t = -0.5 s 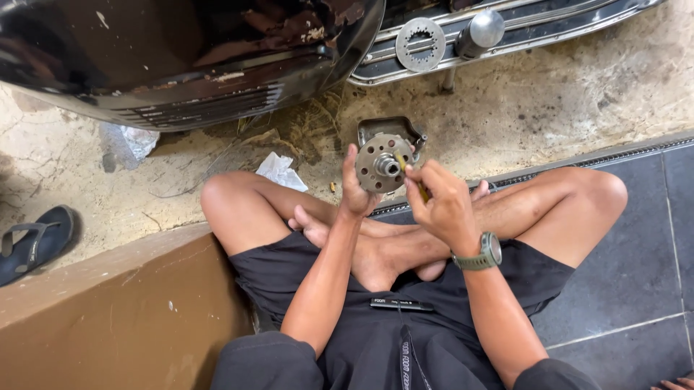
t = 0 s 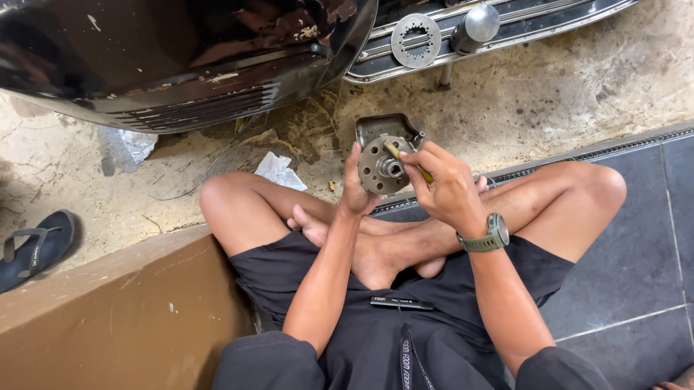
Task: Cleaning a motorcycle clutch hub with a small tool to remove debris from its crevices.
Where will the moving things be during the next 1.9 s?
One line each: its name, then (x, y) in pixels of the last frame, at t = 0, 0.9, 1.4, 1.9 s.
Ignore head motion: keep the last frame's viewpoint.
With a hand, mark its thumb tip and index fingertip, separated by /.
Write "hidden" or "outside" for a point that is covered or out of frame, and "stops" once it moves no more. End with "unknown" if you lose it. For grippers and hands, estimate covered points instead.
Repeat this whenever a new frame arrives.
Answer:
small yellow brush: (420, 170) (451, 163) (442, 151) (431, 160)
left hand: (347, 143)/(393, 141) (338, 137)/(384, 120) (349, 133)/(394, 125) (348, 131)/(390, 128)
right hand: (405, 164)/(403, 165) (426, 161)/(422, 158) (416, 160)/(410, 165) (408, 167)/(401, 173)

